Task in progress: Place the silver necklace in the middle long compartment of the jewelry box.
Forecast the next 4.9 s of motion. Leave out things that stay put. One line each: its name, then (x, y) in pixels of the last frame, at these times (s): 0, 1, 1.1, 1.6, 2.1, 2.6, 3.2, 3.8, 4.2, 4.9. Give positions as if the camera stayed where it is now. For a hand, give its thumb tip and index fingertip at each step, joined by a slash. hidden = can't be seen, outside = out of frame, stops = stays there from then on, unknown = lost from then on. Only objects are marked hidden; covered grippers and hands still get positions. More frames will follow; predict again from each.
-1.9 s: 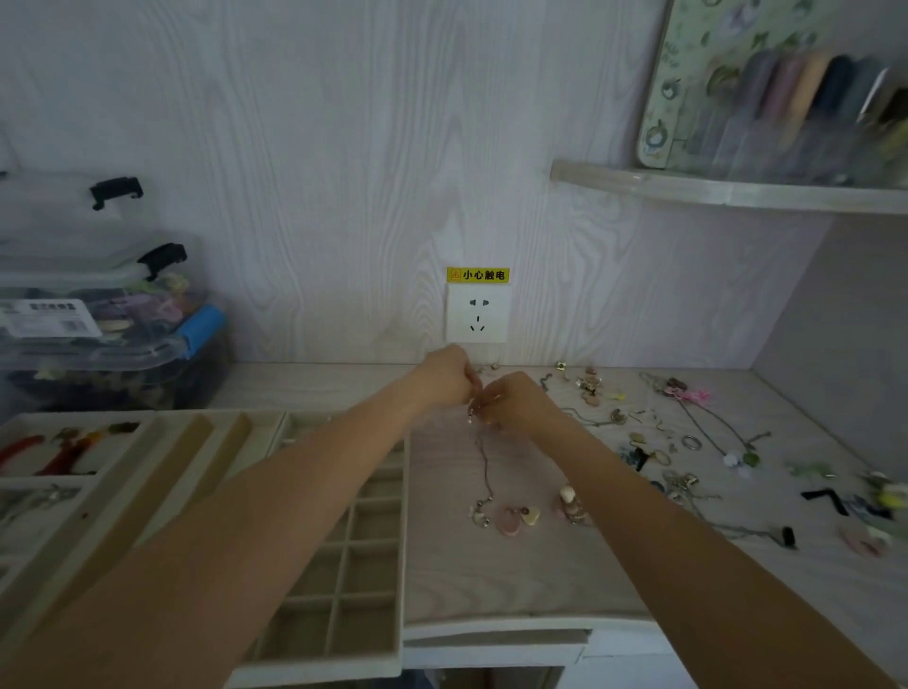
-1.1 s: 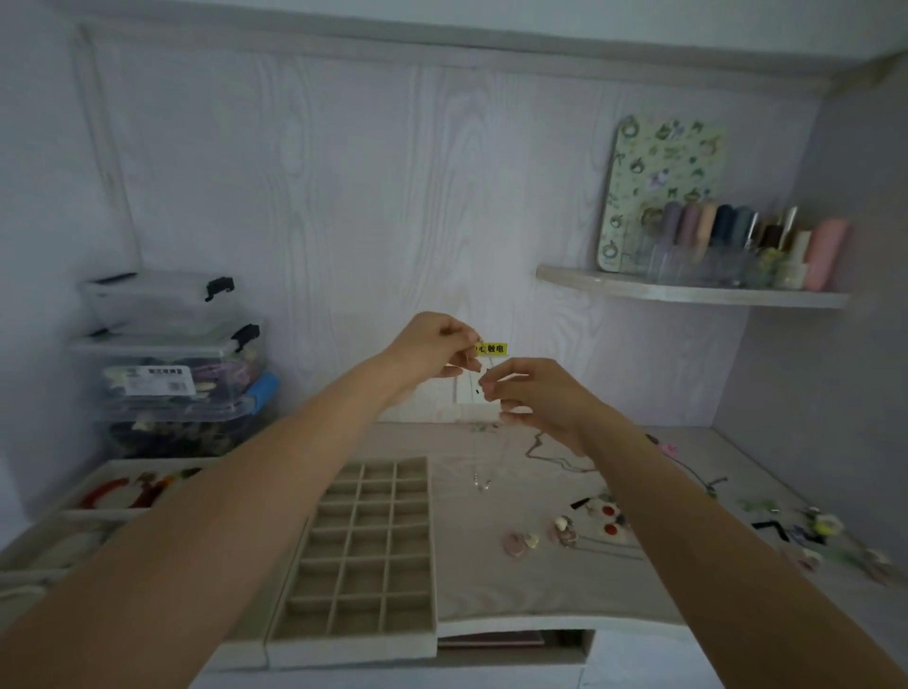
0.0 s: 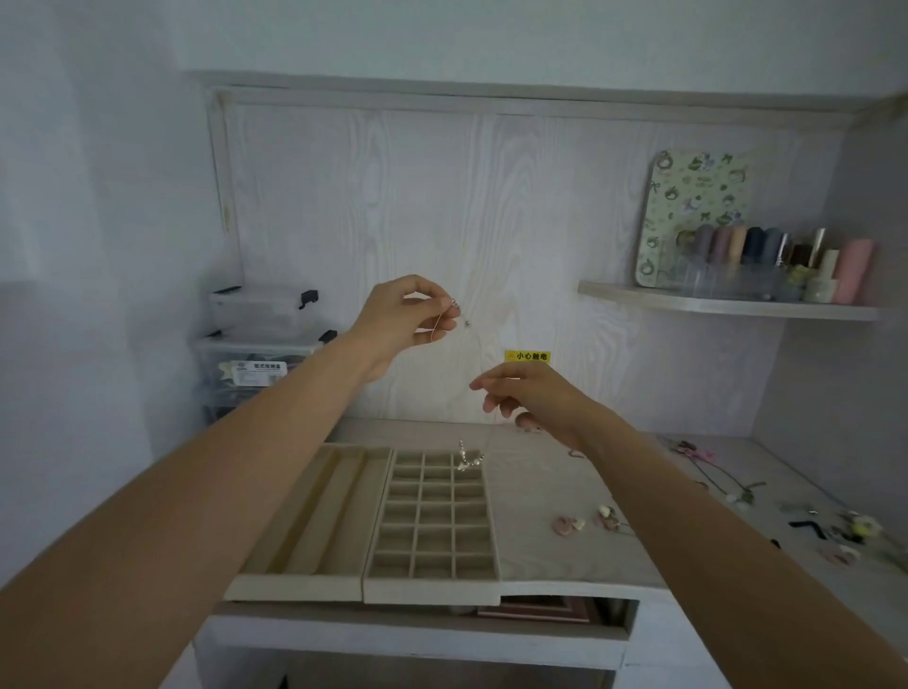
silver necklace with beads: (480, 391) (337, 416) (328, 425) (289, 477) (304, 495) (316, 504) (323, 527) (324, 534) (324, 534) (309, 530)
left hand: (448, 302)/(450, 303) (280, 341)/(293, 351) (272, 349)/(284, 356) (264, 374)/(276, 380) (301, 384)/(304, 393) (334, 392)/(336, 399) (336, 423)/(336, 420) (336, 429)/(339, 430) (333, 434)/(336, 439) (291, 482)/(306, 481)
right hand: (487, 382)/(472, 390) (348, 423)/(342, 436) (341, 427)/(332, 441) (294, 494)/(285, 512) (306, 503)/(301, 506) (330, 418)/(328, 421) (336, 438)/(340, 443) (342, 441)/(348, 444) (350, 440)/(355, 441) (310, 527)/(301, 529)

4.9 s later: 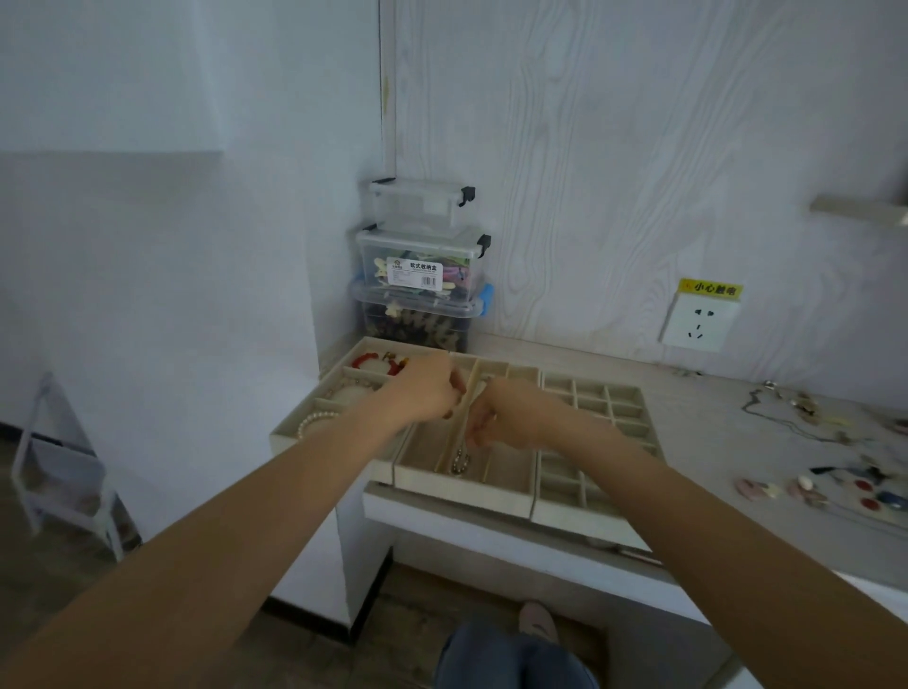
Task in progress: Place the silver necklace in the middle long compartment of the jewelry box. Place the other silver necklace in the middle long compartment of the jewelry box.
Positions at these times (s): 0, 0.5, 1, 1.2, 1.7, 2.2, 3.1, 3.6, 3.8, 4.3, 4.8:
silver necklace with beads: (467, 438) (475, 409) (469, 429) (467, 436) (467, 439) (466, 438) (470, 424) stops
thin silver chain necklace: (772, 418) (772, 418) (772, 418) (772, 418) (772, 418) (772, 418) (772, 418) (772, 418) (772, 418) (819, 417) (813, 350)
left hand: (455, 387)/(466, 389) (447, 409)/(458, 408) (459, 372)/(474, 372) (461, 383)/(479, 381) (460, 383)/(477, 375) (466, 388)/(477, 383) (499, 373)/(529, 371) (746, 377)/(743, 389) (766, 402)/(776, 401) (784, 387)/(789, 400) (787, 327)/(774, 333)
right hand: (472, 435)/(461, 435) (456, 459)/(447, 458) (512, 368)/(492, 361) (495, 377)/(494, 366) (497, 367)/(486, 355) (499, 370)/(487, 357) (563, 376)/(539, 367) (824, 411)/(811, 419) (845, 427)/(823, 419) (851, 425)/(856, 434) (849, 357)/(842, 359)

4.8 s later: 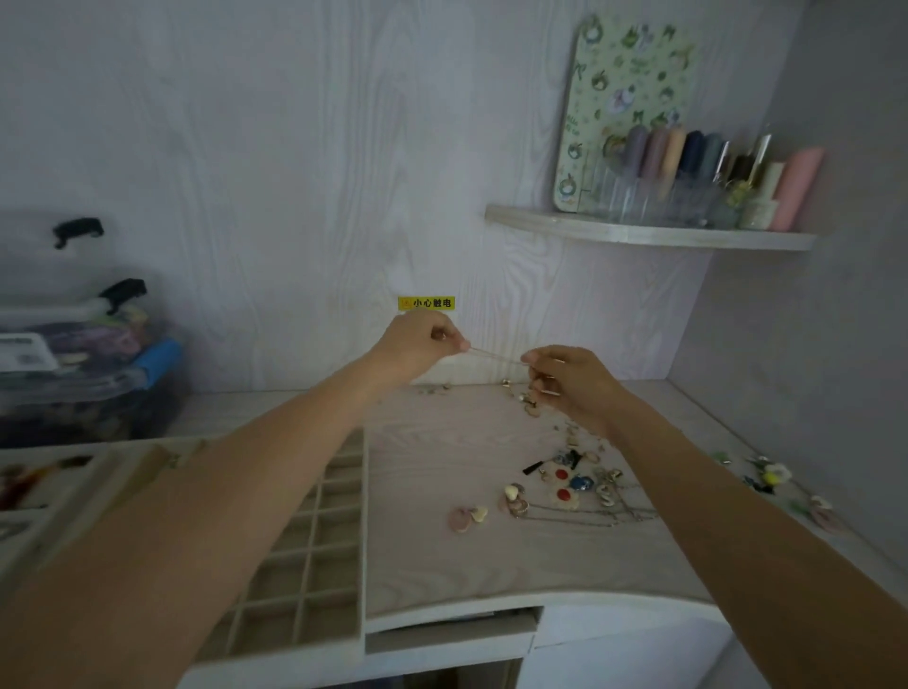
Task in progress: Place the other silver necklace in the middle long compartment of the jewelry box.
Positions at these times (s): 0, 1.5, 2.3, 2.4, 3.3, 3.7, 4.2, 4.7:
thin silver chain necklace: (499, 358) (171, 397) (144, 473) (145, 490) (195, 449) (194, 488) (169, 503) (134, 574)
left hand: (470, 341)/(465, 347) (30, 394)/(47, 396) (104, 448)/(102, 454) (98, 447)/(92, 454) (183, 402)/(199, 394) (229, 442)/(204, 446) (158, 449)/(202, 444) (83, 507)/(159, 486)
right hand: (525, 360)/(520, 363) (236, 391)/(215, 354) (118, 420)/(110, 408) (122, 426)/(117, 416) (169, 450)/(164, 439) (172, 455)/(179, 439) (153, 522)/(152, 511) (110, 630)/(102, 613)

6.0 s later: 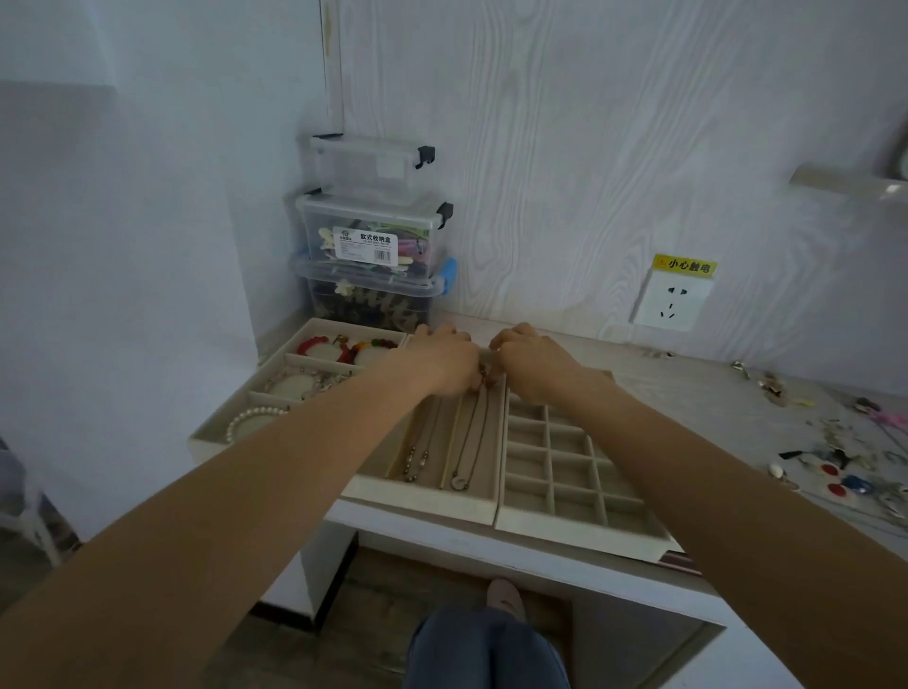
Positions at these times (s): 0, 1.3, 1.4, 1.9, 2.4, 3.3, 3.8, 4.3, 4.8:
left hand: (470, 374)/(471, 361) (471, 370)/(474, 358) (472, 371)/(478, 359) (465, 369)/(475, 355) (451, 373)/(482, 403) (448, 417)/(484, 434) (451, 373)/(481, 372) (459, 370)/(474, 368) (464, 369)/(474, 364)
right hand: (505, 371)/(487, 359) (494, 364)/(482, 350) (490, 362)/(478, 346) (506, 366)/(489, 352) (504, 374)/(482, 362) (523, 402)/(492, 381) (506, 367)/(479, 350) (501, 362)/(474, 345) (495, 366)/(473, 352)

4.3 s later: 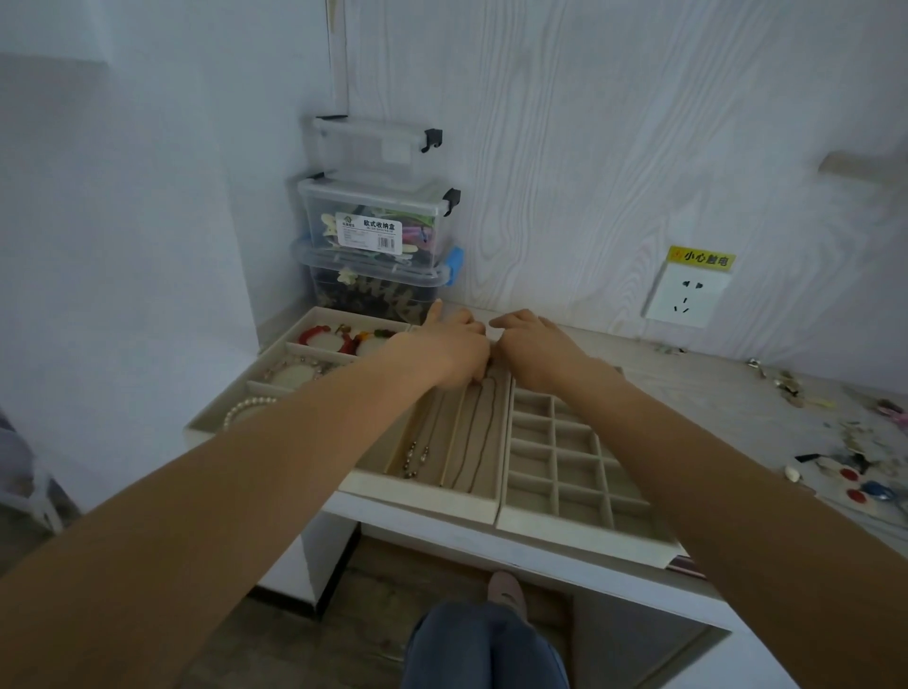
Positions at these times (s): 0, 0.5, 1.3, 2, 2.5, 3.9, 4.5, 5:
left hand: (463, 363)/(479, 361) (469, 362)/(479, 357) (459, 353)/(491, 366) (464, 355)/(488, 344) (443, 371)/(470, 396) (461, 384)/(488, 369) (466, 379)/(494, 373) (455, 380)/(493, 375)
right hand: (507, 355)/(480, 338) (500, 360)/(478, 345) (508, 358)/(482, 346) (510, 358)/(488, 344) (500, 393)/(478, 391) (516, 379)/(489, 358) (506, 370)/(486, 351) (497, 369)/(488, 355)

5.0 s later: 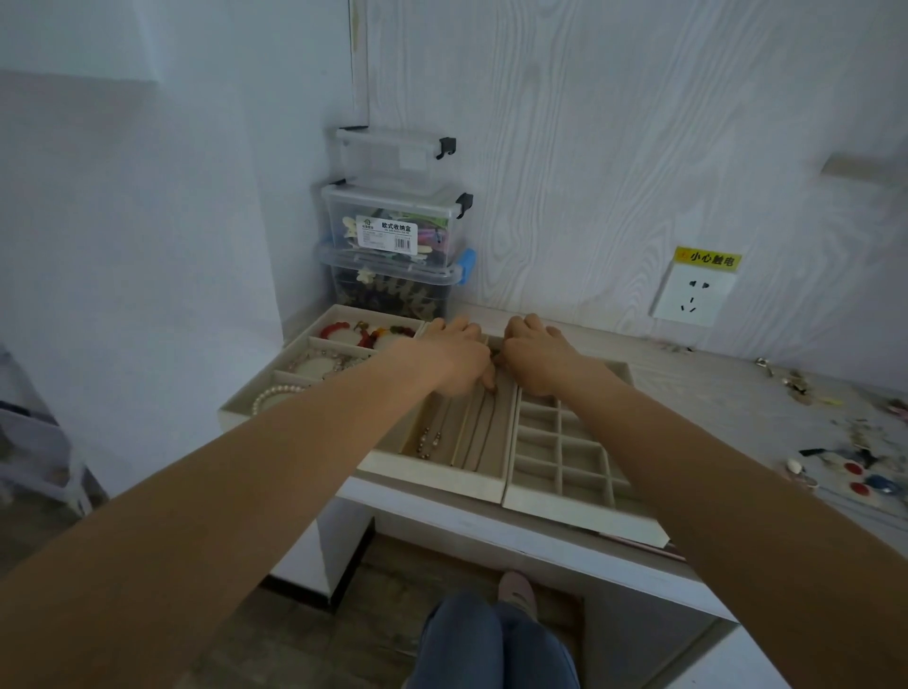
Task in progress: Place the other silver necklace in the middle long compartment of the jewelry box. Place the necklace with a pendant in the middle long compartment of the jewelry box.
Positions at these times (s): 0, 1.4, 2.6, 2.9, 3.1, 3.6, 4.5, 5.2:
thin silver chain necklace: (482, 425) (483, 405) stops
chain necklace with a pendant: (860, 504) (852, 501) (864, 368) (790, 361) (714, 340) (642, 309) (616, 282) (571, 283)
left hand: (466, 371)/(502, 368) (819, 480)/(817, 473) (819, 328)/(829, 347) (708, 325)/(740, 314) (653, 280)/(670, 289) (587, 225)/(596, 241) (542, 234)/(550, 254) (482, 309)/(468, 330)
right hand: (506, 364)/(498, 350) (906, 500)/(902, 518) (896, 363)/(894, 368) (793, 344)/(777, 328) (730, 339)/(720, 314) (665, 322)/(642, 328) (638, 317)/(614, 338) (614, 282)/(608, 288)

